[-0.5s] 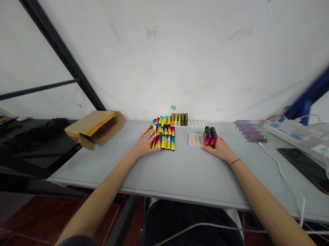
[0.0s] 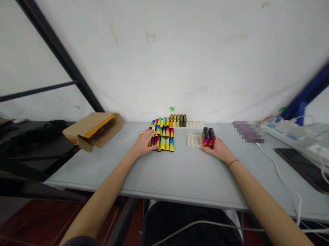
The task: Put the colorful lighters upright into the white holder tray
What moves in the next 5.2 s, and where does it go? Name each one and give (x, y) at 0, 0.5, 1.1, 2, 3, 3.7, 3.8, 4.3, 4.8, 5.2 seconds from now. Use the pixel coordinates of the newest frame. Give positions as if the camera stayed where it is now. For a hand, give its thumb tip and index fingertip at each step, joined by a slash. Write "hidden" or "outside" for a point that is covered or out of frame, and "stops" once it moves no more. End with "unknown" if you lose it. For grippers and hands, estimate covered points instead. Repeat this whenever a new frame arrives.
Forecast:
bunch of colorful lighters: (206, 137) (206, 137) (203, 134) (202, 132) hidden (155, 129) (154, 129) (151, 130) stops
left hand: (158, 145)/(156, 132) (206, 146)/(203, 127) (207, 140)/(206, 129) (207, 139)/(204, 130) unknown
right hand: (201, 147)/(204, 141) (200, 147)/(204, 139) (200, 147)/(204, 132) (200, 147)/(205, 139) (201, 146)/(205, 138) (201, 147)/(205, 137) (201, 146)/(205, 137) (201, 147)/(205, 137) (202, 148)/(205, 135) (204, 149)/(205, 133)

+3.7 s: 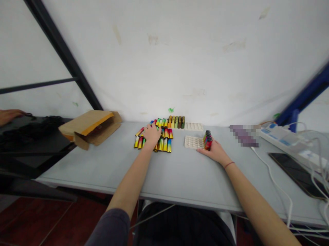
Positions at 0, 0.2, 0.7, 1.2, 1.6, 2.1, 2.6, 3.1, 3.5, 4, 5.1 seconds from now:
white holder tray: (197, 143) (197, 143) (197, 143) (197, 143) (197, 143) (197, 143) (197, 143) (197, 143) (197, 143) (200, 146) (211, 131)
bunch of colorful lighters: (208, 140) (208, 140) (208, 140) (208, 140) (208, 139) (207, 138) (207, 139) (206, 138) (206, 139) (204, 133) (185, 143)
left hand: (159, 128)/(153, 125) (159, 127)/(153, 125) (161, 128)/(154, 123) (210, 150)/(203, 131) (210, 150)/(208, 136) (208, 148)/(208, 135) (208, 147)/(206, 138) (209, 146)/(206, 135) (211, 147)/(208, 140) (210, 139)/(205, 134) (190, 150)/(188, 144)
right hand: (198, 149)/(203, 140) (198, 149)/(203, 140) (198, 149)/(203, 140) (199, 150)/(202, 137) (201, 151)/(203, 135) (201, 151)/(203, 138) (201, 151)/(203, 139) (201, 151)/(202, 135) (200, 151)/(202, 137) (201, 151)/(202, 136) (197, 142)/(194, 138)

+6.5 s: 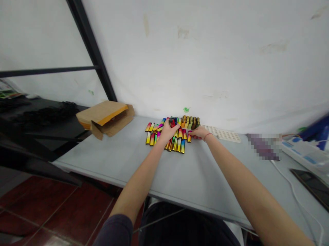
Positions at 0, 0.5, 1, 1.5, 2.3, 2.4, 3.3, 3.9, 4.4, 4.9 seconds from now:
bunch of colorful lighters: (173, 123) (174, 124) (173, 126) (170, 129) stops
left hand: (180, 125)/(176, 122) (182, 126)/(178, 125) (182, 120)/(181, 123) (173, 124)/(167, 125) (168, 129)/(167, 125) (167, 128)/(167, 127) (164, 127)/(164, 124) (212, 162)/(212, 152) (212, 162)/(208, 150) (210, 163)/(208, 151)
right hand: (188, 134)/(190, 136) (192, 135)/(190, 133) (175, 130)/(173, 129) (171, 131)/(170, 130) (174, 132)/(176, 130) (173, 133)/(174, 132) (180, 142)/(180, 138) (210, 150)/(207, 145) stops

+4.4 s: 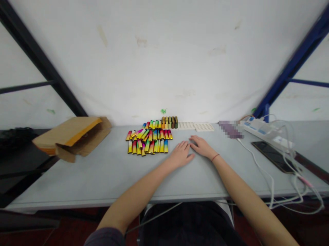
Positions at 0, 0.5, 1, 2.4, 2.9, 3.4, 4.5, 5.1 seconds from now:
white holder tray: (204, 127) (204, 127) (204, 129) (197, 139) (196, 139) (195, 139) (193, 142) (193, 142)
blue and gold lighter: (166, 146) (166, 146) (166, 146) (174, 134) (173, 140) (171, 139) (198, 135) (199, 135)
left hand: (194, 155)/(190, 145) (193, 155)/(190, 146) (193, 156)/(190, 148) (178, 136)/(177, 136) (172, 135)/(174, 142) (170, 133)/(173, 141) (198, 134)/(198, 133) (199, 135)/(198, 134)
right hand: (190, 144)/(188, 140) (191, 143)/(188, 140) (200, 137)/(202, 133) (199, 143)/(199, 138) (197, 143)/(198, 138) (196, 144)/(196, 139) (196, 151)/(196, 138) (197, 151)/(197, 139)

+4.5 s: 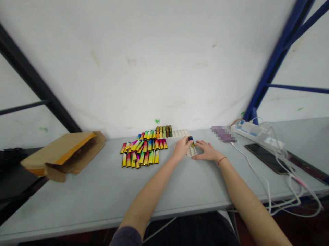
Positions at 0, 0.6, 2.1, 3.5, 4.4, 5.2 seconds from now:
magenta and gold lighter: (165, 143) (165, 143) (170, 144) (177, 145) (175, 144) (184, 144)
left hand: (192, 141)/(192, 140) (194, 142)/(193, 141) (170, 144)/(169, 146) (177, 138)/(178, 146) (174, 137)/(176, 145) (186, 140)/(185, 143)

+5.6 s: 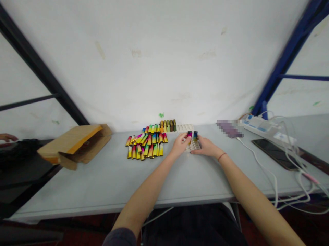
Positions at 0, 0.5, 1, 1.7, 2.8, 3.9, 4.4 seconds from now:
pink-red and gold lighter: (165, 137) (165, 137) (165, 137) (165, 137) (179, 136) (170, 140) (186, 139)
left hand: (192, 137)/(191, 136) (193, 141)/(194, 142) (192, 141)/(193, 139) (177, 135)/(176, 137) (179, 132)/(180, 136) (168, 131)/(172, 140) (187, 141)/(187, 139)

